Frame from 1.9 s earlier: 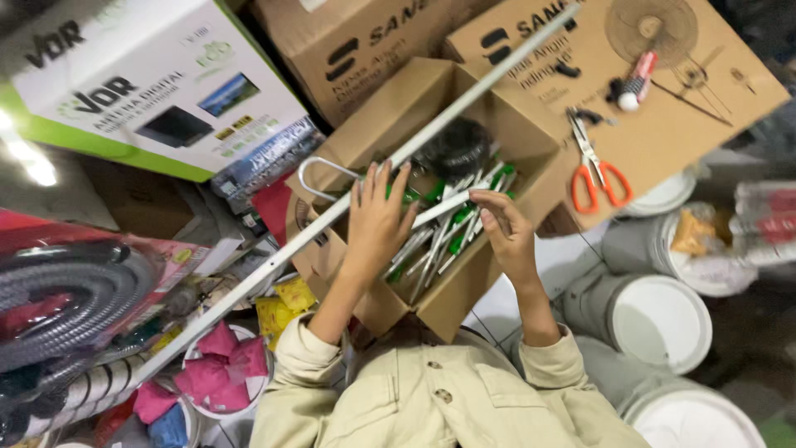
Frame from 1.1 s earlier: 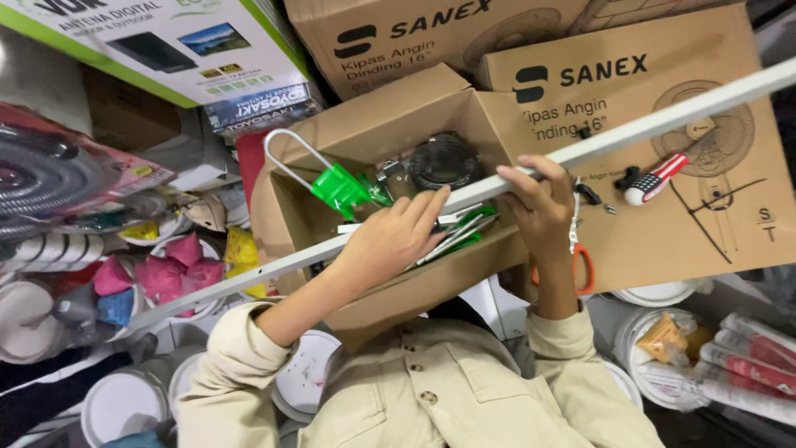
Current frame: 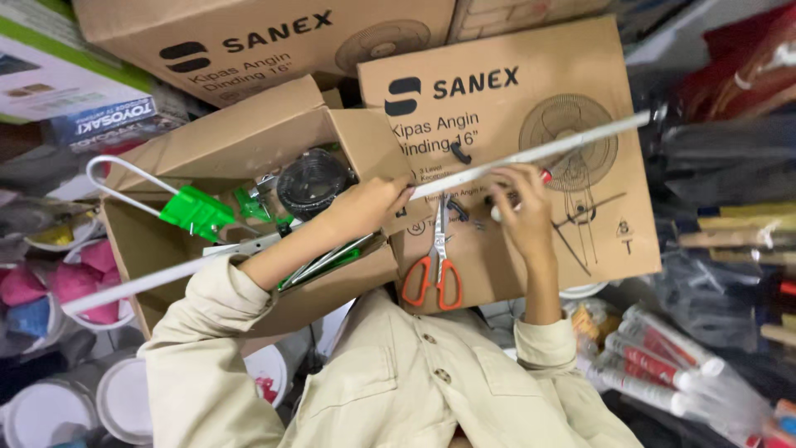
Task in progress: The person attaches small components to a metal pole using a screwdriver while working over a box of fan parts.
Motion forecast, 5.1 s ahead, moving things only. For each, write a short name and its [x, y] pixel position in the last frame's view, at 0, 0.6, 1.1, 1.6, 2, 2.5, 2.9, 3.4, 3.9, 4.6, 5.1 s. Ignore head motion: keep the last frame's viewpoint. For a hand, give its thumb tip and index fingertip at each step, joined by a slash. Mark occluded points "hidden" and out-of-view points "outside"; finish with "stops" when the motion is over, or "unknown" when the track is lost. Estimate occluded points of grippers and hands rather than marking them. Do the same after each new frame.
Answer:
long silver metal pole: [371, 205] [386, 203] [388, 206] [392, 206] [383, 217] [371, 220] stops
small black plastic clip: [456, 207] [474, 199] [482, 199] [475, 194] [467, 202] [445, 201] [444, 217] stops
left hand: [412, 193]/[407, 189] [419, 201]/[418, 186] [417, 201]/[418, 192] [412, 211]/[416, 191] [402, 221]/[407, 200] [446, 204]/[441, 200] [450, 205]/[446, 205] [452, 207]/[448, 215] [456, 198]/[455, 215] [452, 196]/[448, 216] [452, 206]/[452, 216]
right hand: [493, 188]/[496, 172] [473, 209]/[475, 191] [485, 205]/[492, 194] [483, 199]/[505, 180] [469, 205]/[481, 186] [451, 205]/[462, 191] [451, 227]/[459, 189] [447, 233]/[459, 194] [448, 230]/[460, 196] [445, 233]/[464, 190] [443, 234]/[463, 190]

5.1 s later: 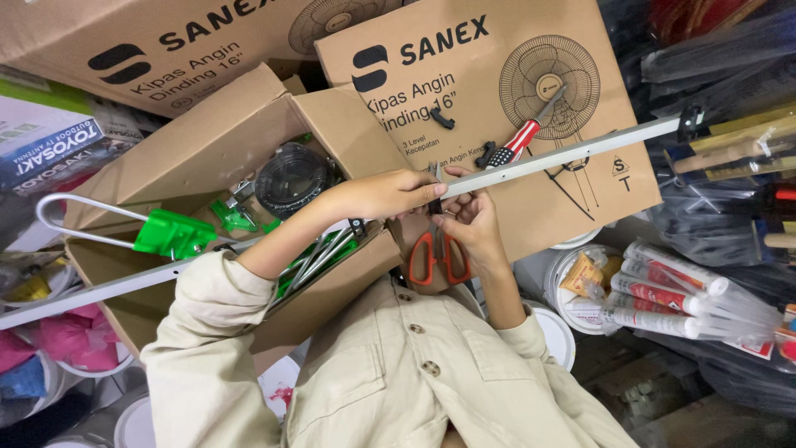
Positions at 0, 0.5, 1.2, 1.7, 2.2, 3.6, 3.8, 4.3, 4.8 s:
long silver metal pole: [354, 218] [353, 217] [331, 211] [336, 213] stops
small black plastic clip: [434, 203] [434, 200] [416, 175] [417, 180] [417, 179] [422, 191] stops
small silver screw: hidden hidden hidden hidden [465, 186] [425, 193] [426, 193] stops
left hand: [441, 189]/[442, 199] [444, 196]/[446, 191] [428, 179]/[413, 183] [428, 179]/[417, 192] [430, 181]/[426, 190] [429, 171]/[428, 193] stops
right hand: [435, 219]/[450, 169] [436, 218]/[451, 171] [492, 194]/[492, 181] [481, 198]/[477, 188] [469, 198]/[468, 186] [432, 197]/[433, 188] [429, 201]/[430, 192] [428, 207]/[430, 197] [432, 206]/[436, 198]

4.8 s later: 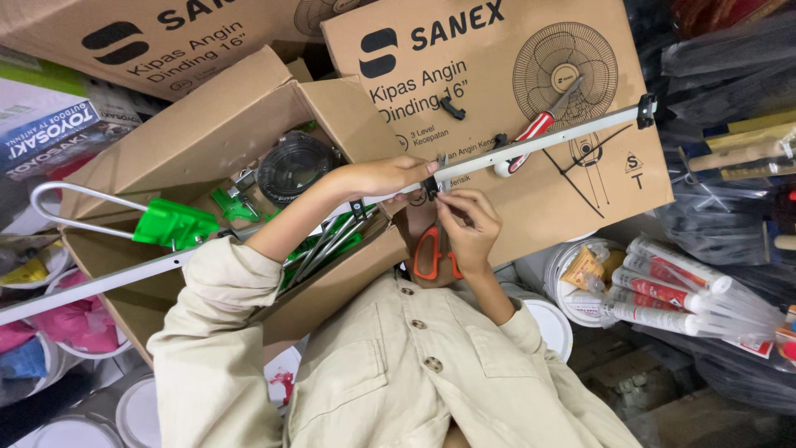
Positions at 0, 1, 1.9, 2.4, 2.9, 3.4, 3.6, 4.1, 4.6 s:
left hand: [438, 167]/[434, 192] [436, 168]/[437, 190] [437, 168]/[432, 189] [438, 170]/[448, 177] [435, 167]/[439, 188] stops

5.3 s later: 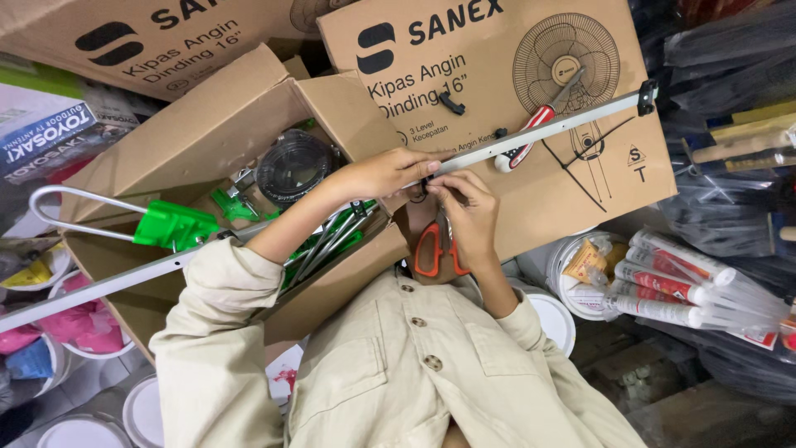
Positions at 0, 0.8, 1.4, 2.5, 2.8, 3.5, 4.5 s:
right hand: [433, 190]/[433, 182] [429, 182]/[440, 178] [428, 184]/[434, 178] [427, 186]/[436, 183] [426, 180]/[434, 181] [422, 188]/[433, 176] [429, 192]/[448, 176]

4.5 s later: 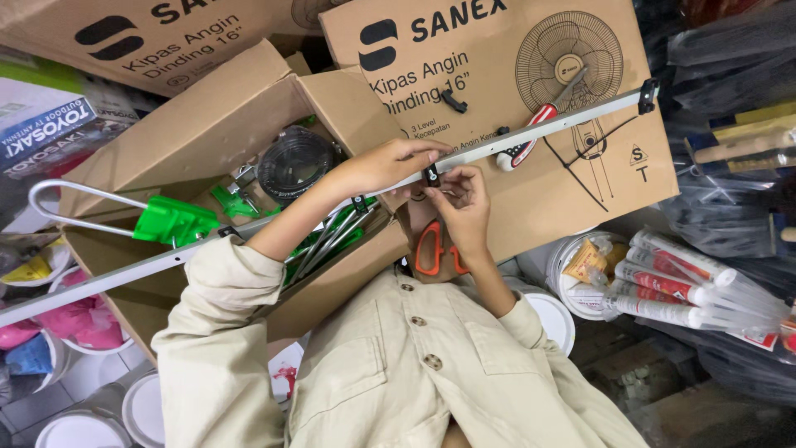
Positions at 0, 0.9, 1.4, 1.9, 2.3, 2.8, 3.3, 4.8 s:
stars-and-stripes screwdriver: [539, 121] [539, 121] [539, 121] [539, 121] [533, 117] [529, 126] [605, 231] [500, 260]
left hand: [435, 157]/[452, 154] [434, 154]/[441, 158] [437, 165]/[438, 162] [435, 165]/[432, 165] stops
right hand: [429, 192]/[449, 176] [436, 193]/[446, 183] [432, 194]/[440, 184] [463, 189]/[470, 176] [535, 171]/[524, 134] [518, 177]/[512, 147] [605, 250]/[650, 235] [498, 299]/[549, 265]

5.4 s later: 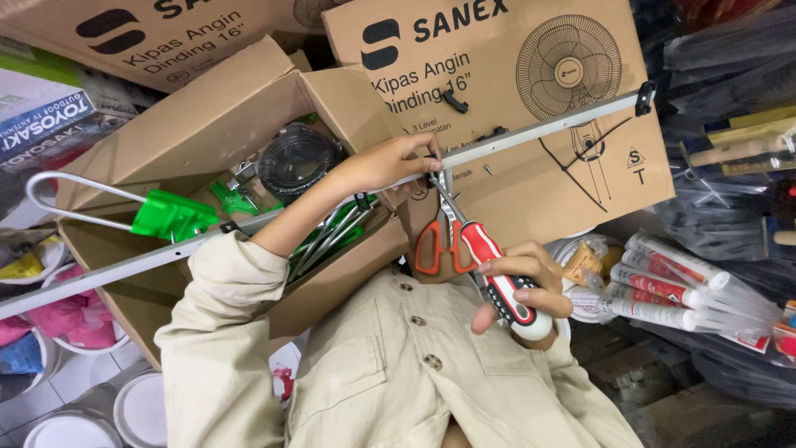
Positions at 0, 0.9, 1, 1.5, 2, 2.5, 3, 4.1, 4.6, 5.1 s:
long silver metal pole: [347, 197] [347, 196] [347, 196] [347, 196] [348, 196] [346, 195] [346, 197] [340, 191] [337, 214] [337, 211]
stars-and-stripes screwdriver: [489, 259] [494, 247] [498, 243] [488, 252] [483, 255] [512, 246] [504, 254] [494, 232] [497, 249] [519, 235]
small black plastic clip: [430, 179] [431, 178] [430, 178] [429, 179] [428, 180] [429, 179] [428, 179] [420, 160] [423, 169] [424, 176]
left hand: [439, 166]/[434, 165] [439, 165]/[435, 164] [440, 165]/[435, 164] [440, 165]/[435, 163] [440, 167]/[434, 165] [439, 165]/[433, 163] [438, 166]/[433, 163] [431, 144]/[425, 147] [426, 152]/[426, 154] [428, 161]/[432, 150]
right hand: [468, 328]/[521, 288] [477, 297]/[526, 253] [494, 303]/[532, 253] [465, 299]/[515, 263] [465, 296]/[522, 267] [499, 269]/[544, 250] [484, 291]/[530, 264] [492, 261]/[520, 230] [489, 276]/[524, 247] [502, 258]/[558, 221]

